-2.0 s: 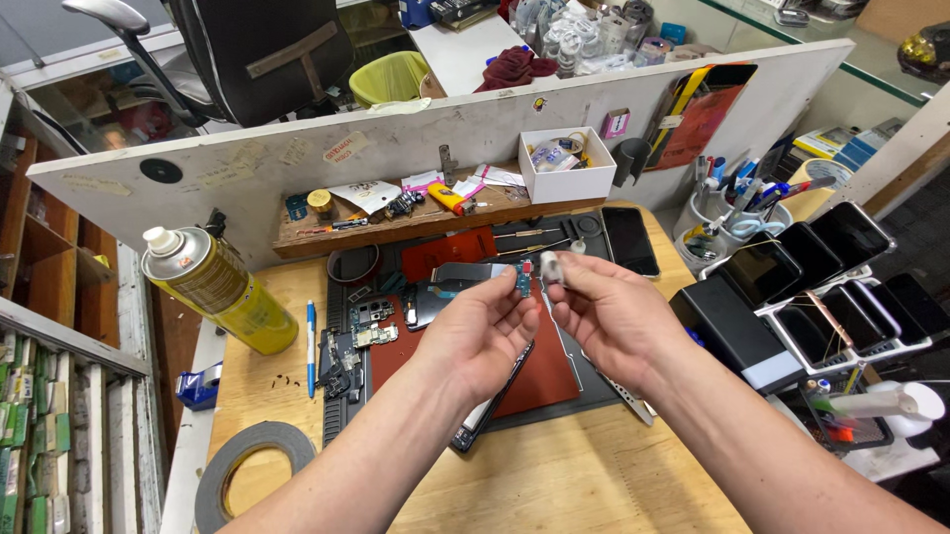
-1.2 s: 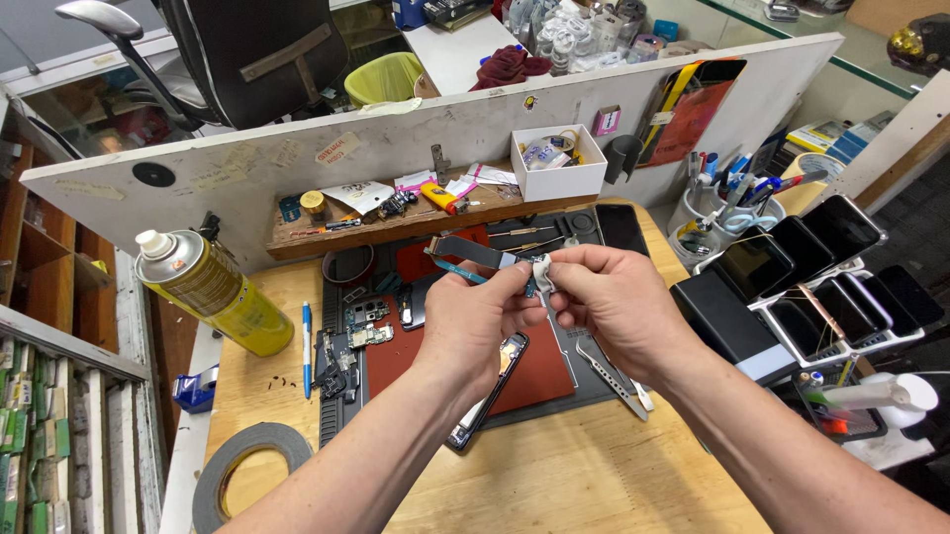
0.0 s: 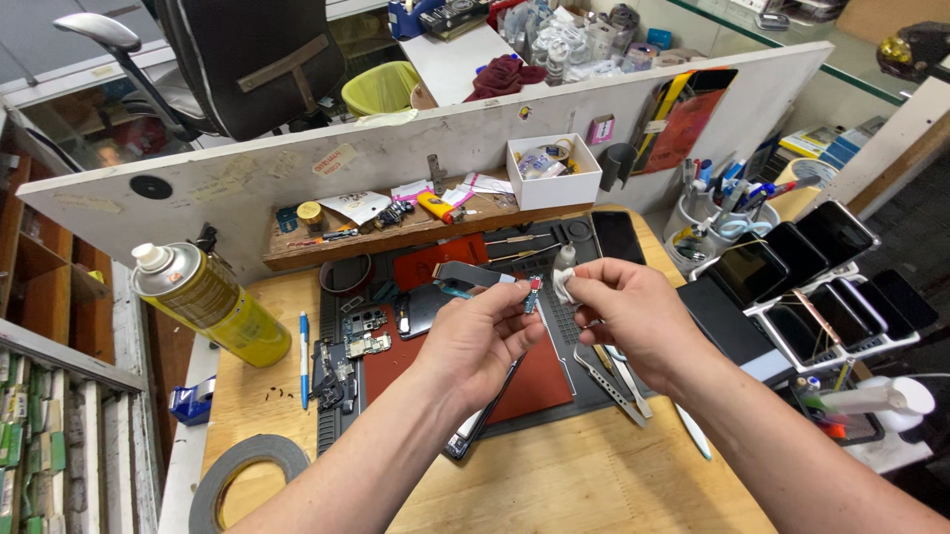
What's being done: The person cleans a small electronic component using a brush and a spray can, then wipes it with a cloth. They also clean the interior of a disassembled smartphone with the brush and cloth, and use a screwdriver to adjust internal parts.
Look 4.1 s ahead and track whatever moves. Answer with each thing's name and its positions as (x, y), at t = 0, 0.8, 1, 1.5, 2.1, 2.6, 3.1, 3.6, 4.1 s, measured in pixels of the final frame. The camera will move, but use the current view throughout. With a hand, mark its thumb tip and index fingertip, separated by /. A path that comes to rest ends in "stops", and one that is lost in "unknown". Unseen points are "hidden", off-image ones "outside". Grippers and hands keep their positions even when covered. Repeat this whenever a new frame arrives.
small circuit board with flex cables: (530, 295) (532, 300) (530, 293) (547, 298) (541, 288) (537, 294) (504, 301) (525, 291) (527, 290)
small white cloth: (564, 283) (555, 279) (567, 276) (585, 288) (577, 260) (580, 278) (581, 378) stops
white and teal toothbrush: (690, 427) (690, 427) (690, 427) (690, 427) (690, 427) (690, 427) (684, 427) (573, 284) (546, 268)
left hand: (522, 283)/(526, 287) (522, 289)/(525, 299) (521, 280)/(526, 288) (519, 289)/(536, 334) (540, 293)/(543, 297) (533, 295)/(540, 306) (505, 307)/(514, 306) (520, 295)/(533, 299) (523, 295)/(536, 302)
right hand: (570, 281)/(564, 289) (566, 276)/(559, 286) (572, 273)/(566, 279) (566, 288)/(558, 291) (588, 256)/(580, 259) (579, 279)/(582, 272) (635, 350)/(642, 341) (589, 300)/(568, 275) (586, 298)/(563, 247)

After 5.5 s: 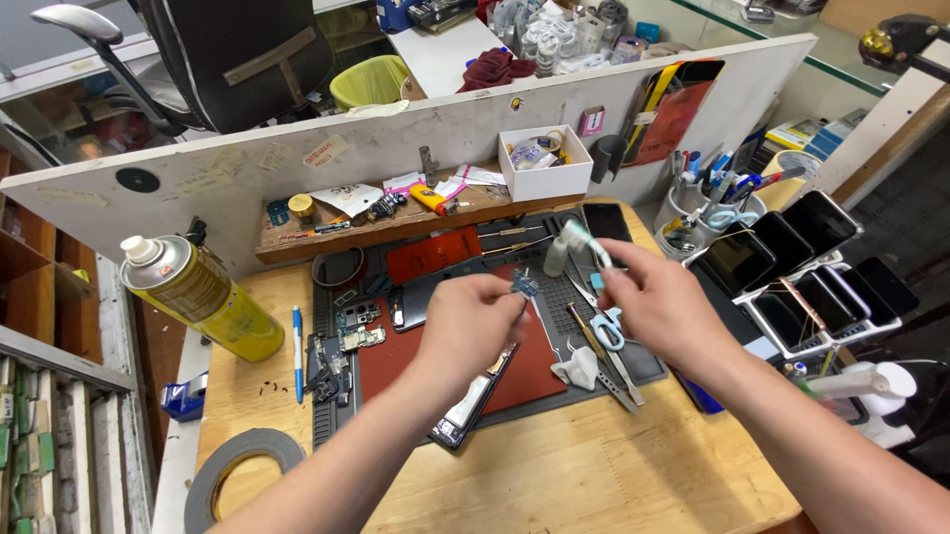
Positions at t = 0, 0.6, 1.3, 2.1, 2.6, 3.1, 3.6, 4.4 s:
small circuit board with flex cables: (524, 285) (542, 299) (517, 280) (525, 282) (513, 275) (507, 277) (521, 281) (483, 283)
white and teal toothbrush: (604, 261) (577, 275) (570, 275) (586, 260) (595, 268) (577, 269) (593, 253) (614, 324)
left hand: (520, 294)/(527, 302) (544, 317)/(546, 312) (514, 285)/(519, 292) (525, 290)/(524, 291) (511, 282)/(514, 286) (505, 284)/(513, 291) (520, 290)/(527, 293) (480, 287)/(490, 286)
right hand: (600, 276)/(588, 246) (555, 303)/(540, 264) (591, 302)/(578, 263) (601, 288)/(586, 256) (601, 289)/(590, 273) (586, 292)/(584, 281) (597, 273)/(587, 273) (616, 330)/(616, 323)

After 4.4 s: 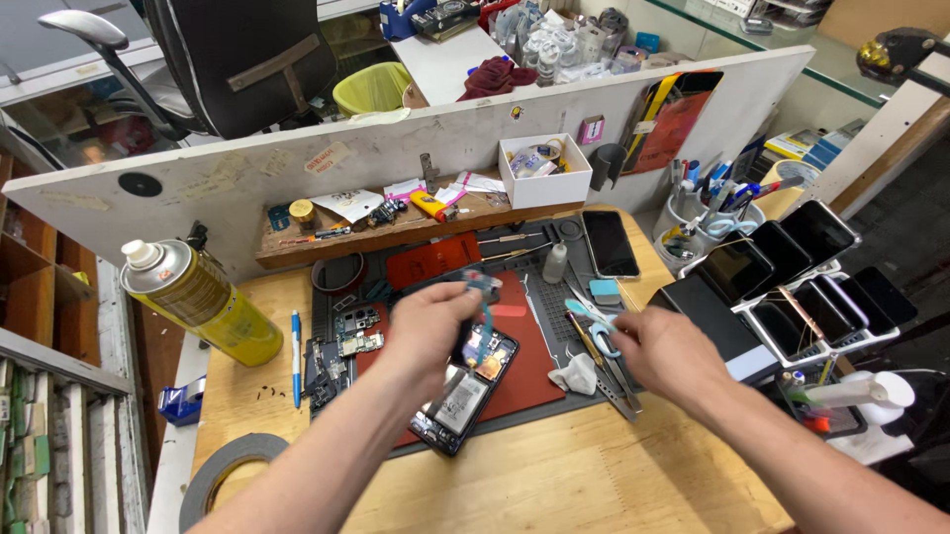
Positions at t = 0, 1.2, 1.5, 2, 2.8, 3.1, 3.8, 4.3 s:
small circuit board with flex cables: (481, 288) (371, 386) (409, 378) (415, 383) (428, 392) (430, 396) (440, 402) hidden
white and teal toothbrush: (610, 328) (491, 369) (516, 381) (529, 415) (498, 322) (483, 346) (569, 313) (568, 283)
opened smartphone with exposed battery: (462, 395) (462, 395) (462, 395) (446, 401) (410, 302) (409, 308) (417, 319) (494, 337)
left hand: (478, 291)/(488, 291) (395, 396)/(394, 395) (414, 388)/(411, 381) (453, 401)/(436, 403) (435, 306)/(429, 307) (432, 308)/(424, 311) (439, 314)/(435, 316) (509, 345)/(503, 346)
right hand: (613, 334)/(612, 328) (514, 398)/(489, 370) (528, 406)/(519, 386) (497, 411)/(497, 414) (529, 356)/(502, 305) (545, 356)/(508, 311) (569, 355)/(547, 314) (578, 322)/(567, 276)

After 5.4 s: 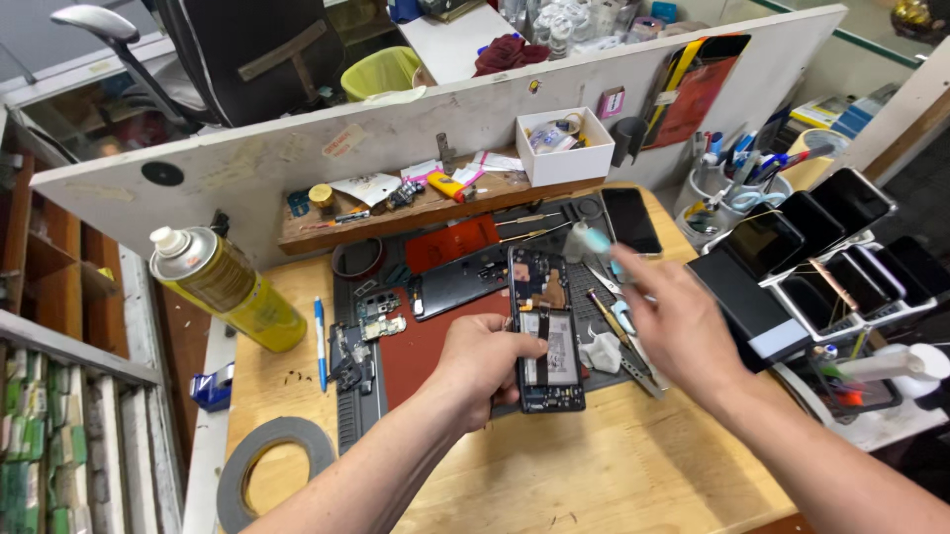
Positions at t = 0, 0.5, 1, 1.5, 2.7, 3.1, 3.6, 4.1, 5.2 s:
small circuit board with flex cables: hidden (488, 401) (494, 394) (497, 390) (476, 328) (473, 331) (458, 403) (462, 406) hidden
white and teal toothbrush: (613, 261) (632, 251) (622, 261) (621, 282) (638, 265) (617, 261) (592, 271) (613, 269) (622, 277)
opened smartphone with exposed battery: (545, 329) (557, 323) (562, 310) (565, 307) (510, 287) (516, 321) (529, 349) (531, 344) (536, 342)
left hand: (538, 345)/(532, 343) (545, 337)/(545, 329) (549, 327)/(553, 316) (552, 327)/(558, 318) (456, 303)/(479, 280) (496, 343)/(481, 333) (516, 358)/(509, 355) (518, 354)/(514, 354) (525, 351)/(523, 353)
right hand: (613, 302)/(600, 260) (634, 280)/(628, 236) (621, 281)/(618, 241) (615, 297)/(611, 262) (610, 271)/(587, 265) (608, 273)/(592, 279) (608, 317)/(587, 260) (609, 305)/(590, 257) (631, 310)/(615, 262)

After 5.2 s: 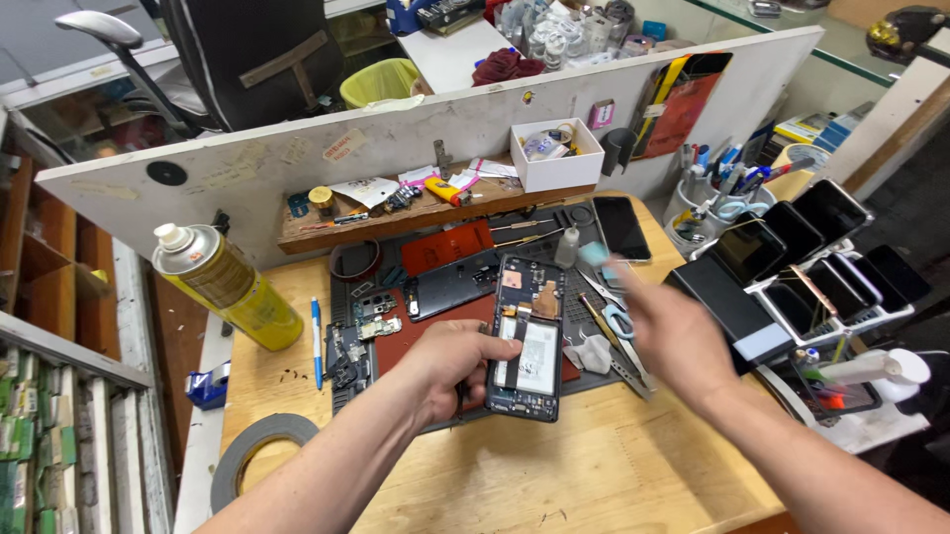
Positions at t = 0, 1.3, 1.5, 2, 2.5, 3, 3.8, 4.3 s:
small circuit board with flex cables: hidden hidden hidden hidden (463, 361) (458, 356) (435, 347) (424, 332)
small white cloth: (588, 353) (588, 353) (582, 356) (564, 341) stops
white and teal toothbrush: (609, 274) hidden hidden hidden (595, 356) stops
opened smartphone with exposed battery: (525, 337) (474, 387) (478, 380) (481, 379) (445, 399) stops
left hand: (515, 345)/(513, 348) (467, 390)/(459, 374) (465, 388)/(450, 372) (455, 374)/(441, 353) (480, 373)/(487, 389) (458, 326)/(482, 328) (433, 358)/(429, 357) (426, 339)/(417, 336)
right hand: (616, 307)/(601, 260) (604, 346)/(596, 321) (593, 365)/(594, 353) (581, 344)/(587, 311) (481, 357)/(474, 357) (472, 360)/(472, 372) (437, 371)/(441, 381) (437, 363)/(444, 381)

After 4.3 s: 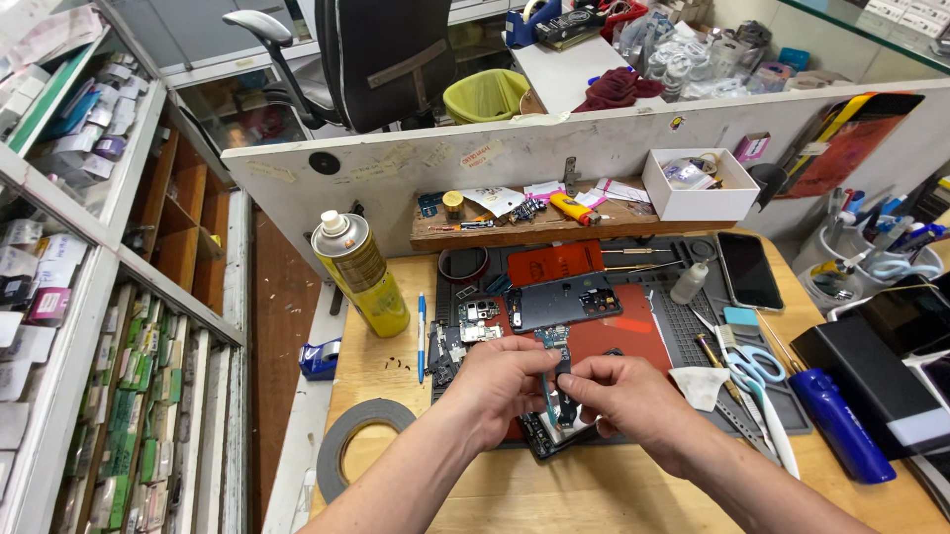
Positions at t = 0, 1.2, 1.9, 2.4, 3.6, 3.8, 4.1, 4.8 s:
small circuit board with flex cables: (552, 347) (662, 347) (667, 376) (568, 391) (561, 395) stops
opened smartphone with exposed battery: (555, 426) (590, 404) (616, 394) (598, 399) (601, 395) stops
left hand: (556, 355)/(545, 350) (544, 417)/(531, 363) (574, 433)/(562, 379) (536, 399)/(536, 381) (555, 405)/(534, 383) (553, 408)/(537, 381) stops
right hand: (563, 381)/(566, 401) (683, 361)/(673, 364) (696, 383)/(684, 388) (583, 390)/(576, 392) (572, 395)/(581, 398) (569, 394)/(581, 396) (566, 395)/(568, 390) (565, 398)/(570, 395)

